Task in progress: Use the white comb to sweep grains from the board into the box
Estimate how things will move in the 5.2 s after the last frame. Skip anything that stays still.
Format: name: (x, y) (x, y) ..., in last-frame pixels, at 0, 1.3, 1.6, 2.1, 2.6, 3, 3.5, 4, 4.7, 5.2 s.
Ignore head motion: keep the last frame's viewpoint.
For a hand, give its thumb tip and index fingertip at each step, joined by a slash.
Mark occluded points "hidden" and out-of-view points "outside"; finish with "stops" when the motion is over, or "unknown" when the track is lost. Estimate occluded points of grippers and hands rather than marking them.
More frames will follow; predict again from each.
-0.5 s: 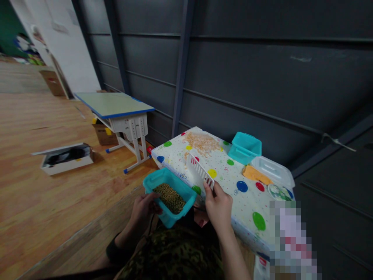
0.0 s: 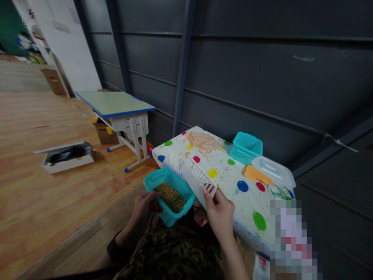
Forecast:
white plastic comb: (198, 180) (191, 150) (189, 153) (190, 157) (203, 150) (195, 149) (193, 156) (198, 167) (197, 177) (196, 179)
right hand: (205, 186)/(204, 196) (201, 160)/(198, 157) (201, 161)/(196, 158) (197, 162)/(193, 162) (207, 158)/(203, 161) (201, 157)/(199, 163) (201, 163)/(201, 170) (205, 175)/(205, 184) (205, 184)/(204, 191) (204, 185)/(200, 188)

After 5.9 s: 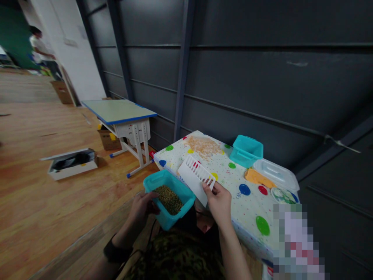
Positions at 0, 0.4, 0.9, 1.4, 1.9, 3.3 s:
white plastic comb: (196, 177) (203, 169) (200, 166) (193, 171) (212, 155) (202, 147)
left hand: (159, 193)/(154, 202) (158, 193)/(153, 202) (158, 193)/(153, 202) (159, 193)/(154, 202) (158, 194)/(153, 203) (160, 201)/(152, 211)
right hand: (204, 181)/(201, 186) (208, 175)/(206, 177) (205, 168)/(205, 168) (200, 173)/(199, 174) (216, 158)/(217, 158) (209, 154)/(207, 154)

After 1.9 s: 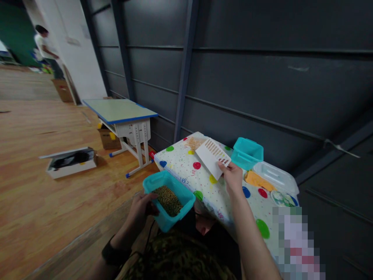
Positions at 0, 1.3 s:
white plastic comb: (213, 157) (203, 148)
left hand: (158, 195)/(153, 204) (160, 202)/(151, 212)
right hand: (217, 160)/(217, 160) (209, 156)/(208, 156)

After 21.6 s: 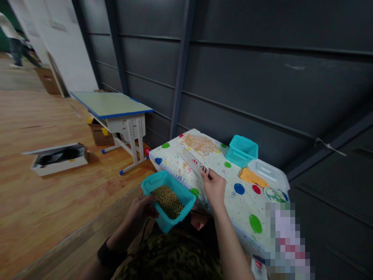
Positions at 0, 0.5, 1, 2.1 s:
white plastic comb: (195, 163) (196, 163) (193, 174) (189, 178)
right hand: (200, 165)/(200, 177) (202, 168)/(202, 180) (200, 183)/(199, 193) (195, 188)/(193, 198)

